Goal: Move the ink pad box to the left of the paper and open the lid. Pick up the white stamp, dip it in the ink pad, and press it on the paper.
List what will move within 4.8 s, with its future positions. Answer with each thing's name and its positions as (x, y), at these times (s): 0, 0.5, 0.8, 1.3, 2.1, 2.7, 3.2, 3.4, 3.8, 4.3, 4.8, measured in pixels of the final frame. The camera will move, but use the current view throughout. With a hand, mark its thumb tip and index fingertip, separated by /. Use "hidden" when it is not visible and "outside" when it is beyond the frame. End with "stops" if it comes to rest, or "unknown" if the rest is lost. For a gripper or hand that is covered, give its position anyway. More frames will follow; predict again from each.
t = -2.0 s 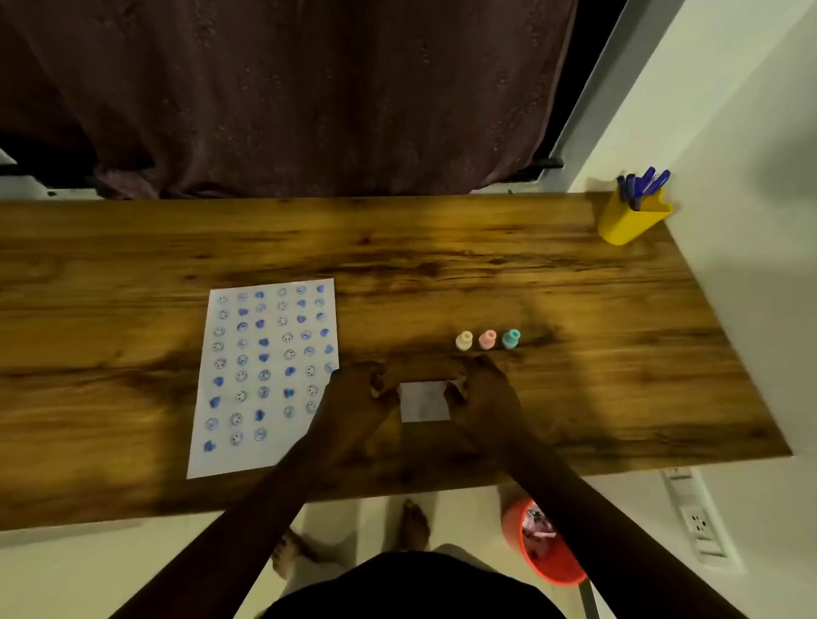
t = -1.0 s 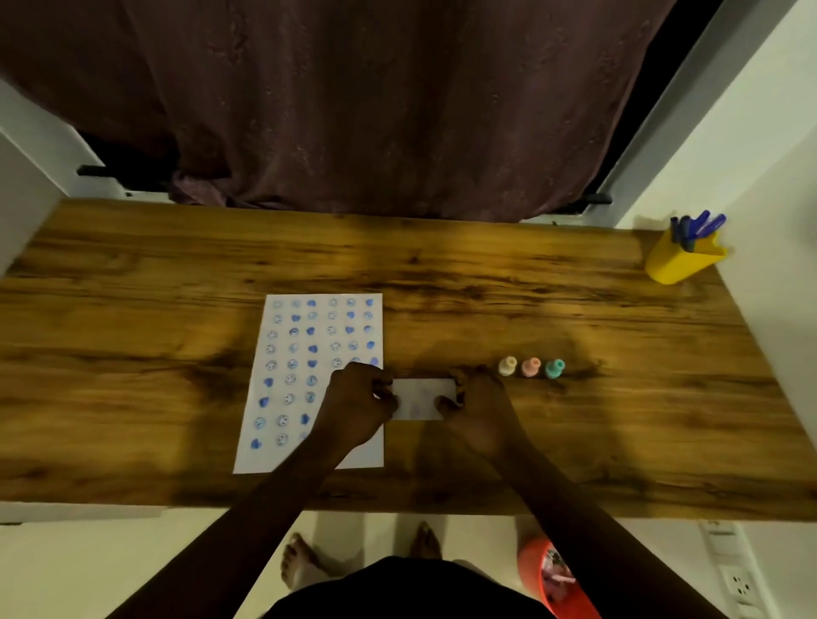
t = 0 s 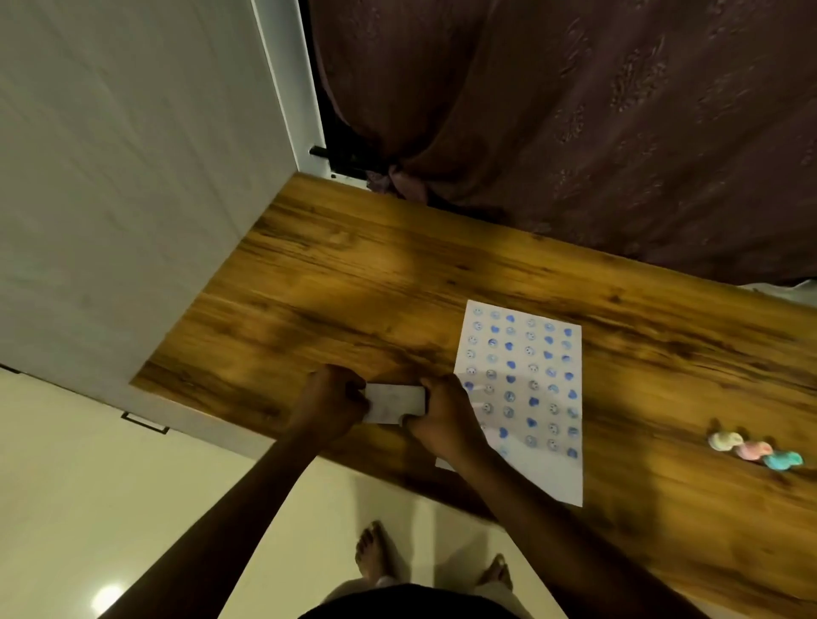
ink pad box with white lid: (394, 403) (390, 406) (390, 405) (388, 402) (392, 385) stops
white stamp: (725, 442) (725, 442) (725, 442) (725, 442) (725, 442) (725, 442) (725, 442) (725, 442) (725, 442) (726, 439) (655, 414)
left hand: (363, 407)/(361, 389) (361, 409)/(357, 391) (368, 425)/(362, 386) (367, 417)/(367, 383) (369, 415)/(366, 372) (371, 417)/(366, 379) (472, 394)/(463, 365) (548, 410)/(541, 375) (638, 449)/(630, 416) (665, 453)/(653, 425) (651, 423)/(687, 402)
right hand: (399, 410)/(420, 371) (397, 424)/(406, 371) (401, 420)/(397, 385) (407, 388)/(401, 381) (410, 377)/(401, 343) (410, 369)/(404, 339) (523, 367)/(517, 343) (604, 390)/(598, 365) (731, 446)/(728, 411) (745, 445)/(730, 439) (676, 411)/(664, 412)

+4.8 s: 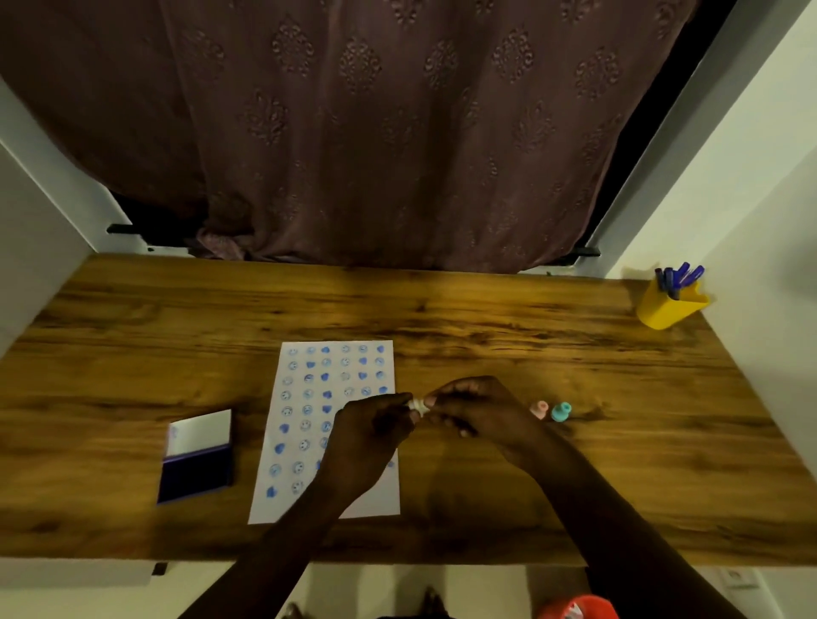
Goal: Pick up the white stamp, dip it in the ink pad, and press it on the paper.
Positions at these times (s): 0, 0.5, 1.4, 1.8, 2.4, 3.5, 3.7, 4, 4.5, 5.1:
white stamp: (420, 406) (316, 414) (212, 456) (214, 459) (214, 456) (345, 485) (349, 485) (349, 485) (367, 446) (404, 447)
white stamp cap: hidden (303, 418) (106, 455) (120, 442) (141, 436) (239, 446) (243, 446) (259, 445) (311, 453) (388, 444)
left hand: (415, 415)/(420, 389) (307, 430)/(299, 390) (111, 463)/(111, 456) (125, 452)/(127, 446) (149, 439)/(150, 433) (248, 458)/(238, 450) (252, 457)/(244, 450) (264, 456)/(262, 442) (313, 468)/(312, 442) (386, 457)/(392, 428)
right hand: (429, 398)/(427, 401) (314, 395)/(321, 430) (201, 458)/(210, 446) (206, 463)/(213, 445) (207, 455)/(215, 446) (338, 487)/(344, 478) (339, 487)/(347, 474) (342, 480)/(351, 471) (366, 444)/(368, 448) (404, 451)/(402, 436)

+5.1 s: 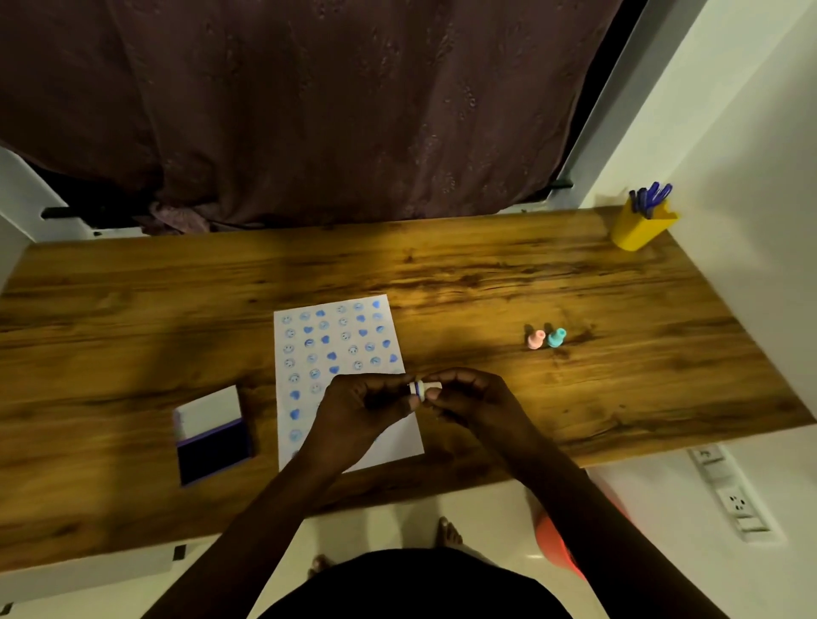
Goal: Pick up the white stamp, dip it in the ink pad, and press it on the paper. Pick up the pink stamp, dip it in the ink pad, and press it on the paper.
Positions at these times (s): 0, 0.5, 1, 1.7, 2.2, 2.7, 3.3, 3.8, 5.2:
white stamp: (428, 388) (461, 397) (477, 375) stops
pink stamp: (536, 340) (536, 340) (536, 340) (534, 341) (533, 341) (456, 340) (370, 366) (277, 395) (193, 455)
pink stamp cap: hidden hidden hidden hidden hidden hidden (358, 368) (207, 411) (104, 449)
left hand: (412, 401)/(415, 372) (456, 409)/(455, 386) (452, 393)/(449, 383) (453, 386)/(453, 370) (449, 389)/(450, 374) (450, 357)/(437, 330) (360, 381)/(350, 355) (213, 419)/(212, 411) (111, 458)/(108, 448)
right hand: (430, 392)/(424, 379) (470, 391)/(463, 395) (475, 371)/(477, 370) (505, 340)/(517, 329) (536, 337)/(531, 331) (461, 325)/(459, 341) (371, 365)/(364, 356) (268, 403)/(274, 388) (195, 466)/(192, 439)

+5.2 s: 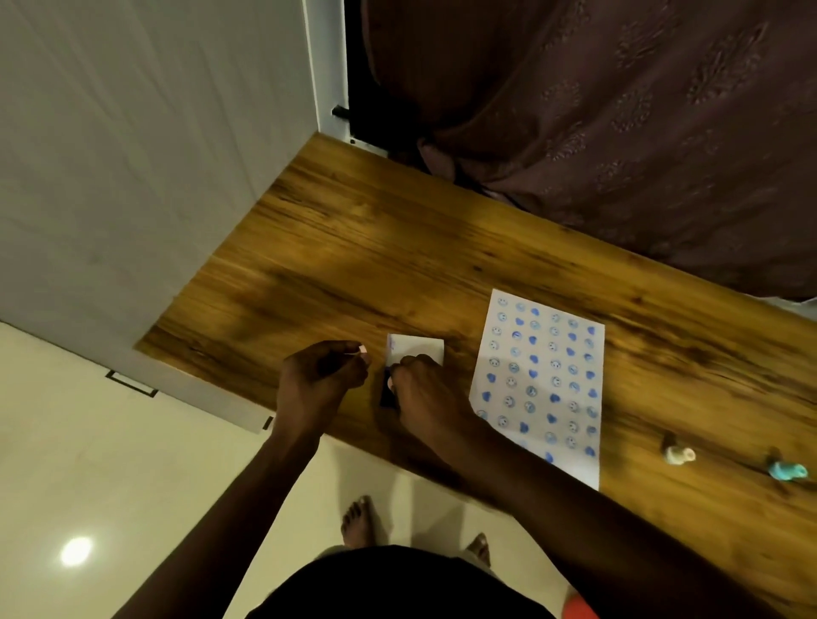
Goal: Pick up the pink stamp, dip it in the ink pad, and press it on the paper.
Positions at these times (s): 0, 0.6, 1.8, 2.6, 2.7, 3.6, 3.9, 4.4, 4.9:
pink stamp: (392, 383) (425, 367) (576, 464) (584, 464) (608, 463) (676, 492) (691, 501) (711, 505) (685, 484)
pink stamp cap: (363, 350) (407, 357) (531, 400) (553, 415) (558, 421) (659, 483) hidden hidden hidden
left hand: (365, 361)/(364, 350) (408, 370)/(408, 358) (531, 411)/(527, 397) (552, 426)/(553, 409) (557, 433)/(554, 415) (650, 496)/(666, 471) (661, 499)/(683, 483) (675, 516)/(688, 476) (664, 480)/(673, 460)
right hand: (394, 395)/(395, 369) (418, 366)/(421, 369) (573, 467)/(573, 455) (579, 464)/(578, 459) (601, 460)/(602, 462) (682, 502)/(675, 483) (708, 513)/(688, 492) (709, 499)/(707, 507) (686, 481)/(686, 482)

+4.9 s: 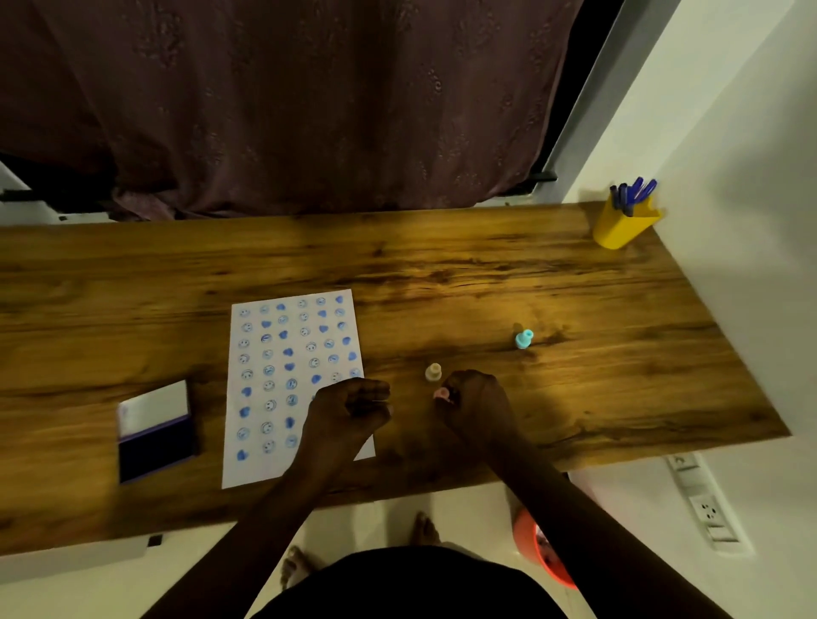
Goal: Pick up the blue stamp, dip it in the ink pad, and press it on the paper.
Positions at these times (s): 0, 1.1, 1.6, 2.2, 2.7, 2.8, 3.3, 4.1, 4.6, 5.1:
blue stamp: (523, 338) (505, 326) (330, 383) (177, 433) (164, 444) (165, 447) (161, 448) (364, 426) (357, 429) (354, 430)
blue stamp cap: hidden hidden (323, 381) (122, 453) (48, 471) (56, 466) (73, 446) (216, 415) (229, 412) (246, 410)
left hand: (392, 407)/(391, 386) (390, 390)/(387, 375) (315, 396)/(316, 376) (116, 463)/(124, 449) (42, 477)/(53, 474) (48, 471)/(60, 471) (70, 454)/(80, 445) (216, 419)/(218, 420) (233, 417)/(228, 413) (252, 414)/(247, 413)
right hand: (439, 391)/(445, 391) (503, 324)/(508, 326) (337, 366)/(339, 375) (185, 437)/(175, 419) (157, 446)/(169, 428) (164, 448)/(172, 431) (173, 448)/(179, 439) (363, 429)/(368, 424) (354, 434)/(361, 422) (350, 439)/(358, 421)

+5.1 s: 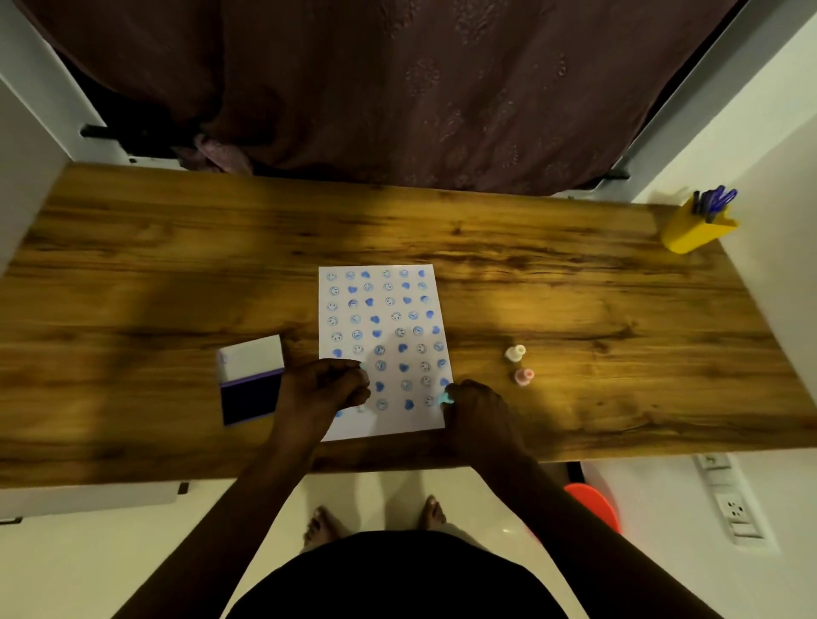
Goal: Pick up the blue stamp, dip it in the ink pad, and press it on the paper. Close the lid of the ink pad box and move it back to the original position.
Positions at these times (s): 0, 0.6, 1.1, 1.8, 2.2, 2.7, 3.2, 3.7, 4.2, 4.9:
blue stamp: (444, 400) (479, 382) (487, 400) (519, 415) (539, 405) (533, 407) stops
blue stamp cap: (363, 369) (423, 380) (470, 394) hidden hidden hidden hidden hidden hidden hidden
left hand: (365, 373)/(366, 372) (426, 387)/(422, 371) (462, 401)/(464, 383) (504, 426)/(505, 401) (483, 401)/(481, 386) (467, 404)/(472, 387) (381, 389)/(380, 376) (228, 396)/(229, 391) (210, 395)/(210, 389) (214, 380)/(218, 365)
right hand: (439, 407)/(444, 392) (485, 386)/(476, 385) (489, 408)/(484, 389) (528, 413)/(517, 406) (537, 408)/(540, 402) (529, 414)/(537, 400) (466, 366)/(465, 358) (324, 363)/(321, 363) (285, 351)/(283, 343) (286, 356)/(279, 346)

